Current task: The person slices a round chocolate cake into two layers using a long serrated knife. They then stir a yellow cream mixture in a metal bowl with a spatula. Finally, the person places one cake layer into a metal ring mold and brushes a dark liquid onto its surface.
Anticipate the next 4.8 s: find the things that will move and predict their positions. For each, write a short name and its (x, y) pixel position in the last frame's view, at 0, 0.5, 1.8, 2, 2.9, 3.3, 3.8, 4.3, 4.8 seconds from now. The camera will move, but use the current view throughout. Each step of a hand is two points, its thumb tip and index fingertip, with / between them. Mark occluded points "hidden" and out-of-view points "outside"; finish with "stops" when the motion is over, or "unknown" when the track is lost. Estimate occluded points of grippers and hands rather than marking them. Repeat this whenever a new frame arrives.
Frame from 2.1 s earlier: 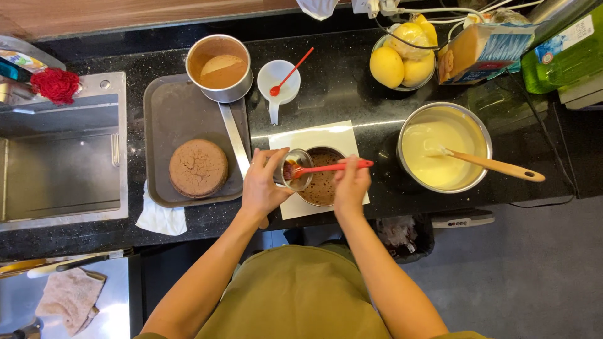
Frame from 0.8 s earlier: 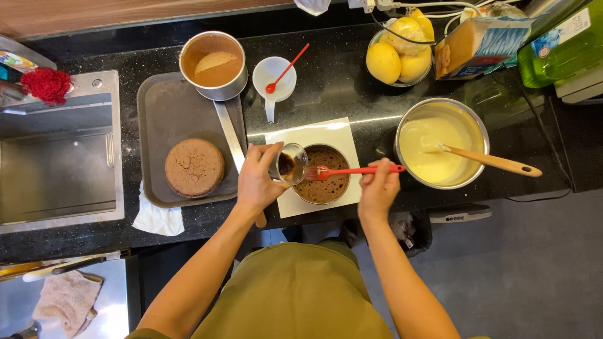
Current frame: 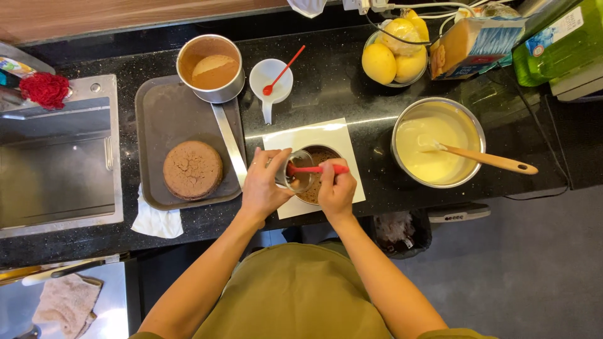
small clear glass cup: (297, 170) (284, 163) (288, 165) (294, 167) (290, 163) (300, 166) (292, 160) (292, 167) (295, 170)
red silicone pastry brush: (317, 169) (347, 169) (347, 156) (351, 161) (345, 159) (328, 167) (367, 166) (350, 170) (354, 162)
left hand: (299, 182)/(290, 151) (287, 174)/(275, 144) (292, 178)/(281, 146) (296, 179)/(287, 147) (293, 175)/(282, 145) (303, 178)/(292, 147) (298, 173)/(282, 141) (295, 179)/(283, 148) (302, 183)/(286, 151)
right hand: (331, 162)/(323, 169) (364, 159)/(357, 167) (352, 151)/(350, 157) (368, 156)/(357, 161) (351, 155)/(349, 160) (343, 163)/(335, 166) (393, 153)/(376, 162) (369, 166)/(356, 168) (389, 146)/(372, 155)

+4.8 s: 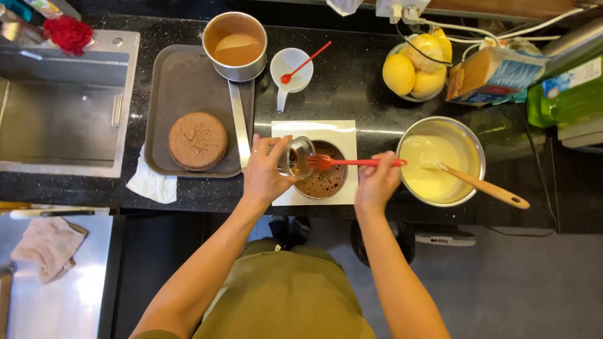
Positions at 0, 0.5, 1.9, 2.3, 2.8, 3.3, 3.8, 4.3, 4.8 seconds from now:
small clear glass cup: (297, 158) (289, 162) (300, 173) (279, 162) (285, 169) (296, 172) (286, 170) (304, 176) (293, 167)
red silicone pastry brush: (355, 162) (362, 167) (320, 174) (353, 177) (356, 180) (340, 178) (359, 183) (330, 174) (348, 179)
left hand: (301, 173)/(292, 138) (294, 174)/(280, 146) (303, 185)/(295, 154) (279, 176)/(270, 147) (283, 181)/(276, 152) (300, 185)/(289, 155) (283, 183)/(277, 153) (304, 185)/(300, 157) (293, 178)/(286, 150)
right hand: (392, 153)/(373, 159) (378, 163)/(366, 168) (334, 166)/(324, 173) (378, 172)/(365, 179) (376, 178)/(365, 182) (372, 168)/(358, 175) (371, 174)/(364, 181) (350, 163)/(338, 171) (358, 167)/(355, 177)

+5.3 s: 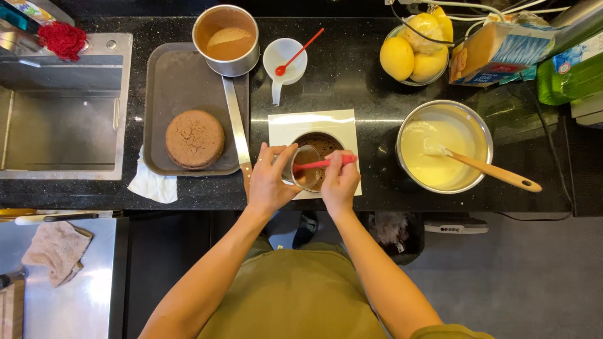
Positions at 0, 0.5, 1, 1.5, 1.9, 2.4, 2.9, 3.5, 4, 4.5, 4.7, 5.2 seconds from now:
small clear glass cup: (302, 166) (288, 158) (302, 163) (293, 159) (291, 159) (305, 163) (290, 159) (303, 164) (293, 160) (302, 162) (305, 163) (292, 155)
red silicone pastry brush: (323, 164) (343, 165) (325, 161) (366, 155) (358, 148) (336, 157) (345, 152) (329, 159) (339, 158) (324, 158) (333, 158) (344, 151)
left hand: (305, 176)/(297, 147) (289, 169)/(280, 140) (302, 173)/(294, 144) (293, 169)/(284, 140) (291, 170)/(283, 141) (305, 174)/(297, 143) (291, 171)/(280, 140) (303, 173)/(295, 143) (294, 173)/(283, 141) (302, 176)/(292, 144) (306, 174)/(295, 144) (295, 169)/(281, 137)
right hand: (339, 153)/(328, 160) (356, 151)/(354, 159) (338, 154)/(330, 161) (389, 138)/(375, 149) (369, 138)/(362, 146) (361, 140)/(348, 150) (350, 142)/(349, 150) (350, 144)/(337, 155) (340, 145)/(344, 155) (340, 149)/(331, 156) (357, 141)/(343, 154) (340, 144)/(345, 151)

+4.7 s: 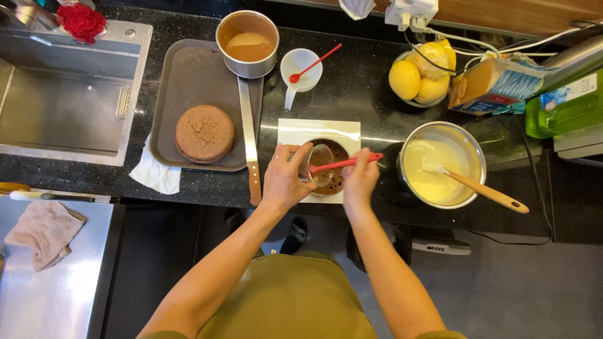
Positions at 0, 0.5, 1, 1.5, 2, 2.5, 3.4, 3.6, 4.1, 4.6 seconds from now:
small clear glass cup: (317, 165) (305, 156) (318, 159) (304, 154) (307, 157) (297, 153) (298, 152) (289, 146) (295, 150) (323, 138)
red silicone pastry brush: (344, 163) (354, 157) (337, 159) (368, 157) (342, 159) (369, 158) (350, 158) (352, 169) (374, 168) (347, 143)
left hand: (316, 176)/(310, 146) (305, 171)/(297, 138) (317, 174)/(310, 141) (304, 168)/(297, 136) (307, 170)/(301, 138) (299, 165)/(288, 134) (304, 163)/(290, 135) (288, 161)/(279, 130) (299, 164)/(288, 133) (342, 155)/(321, 119)
right hand: (369, 148)/(353, 159) (352, 150)/(355, 158) (353, 150)/(343, 158) (379, 149)/(371, 157) (355, 154)/(346, 159) (398, 148)/(380, 155) (379, 151)/(366, 156) (370, 162)/(359, 167) (392, 164)/(381, 169) (357, 146)/(358, 137)

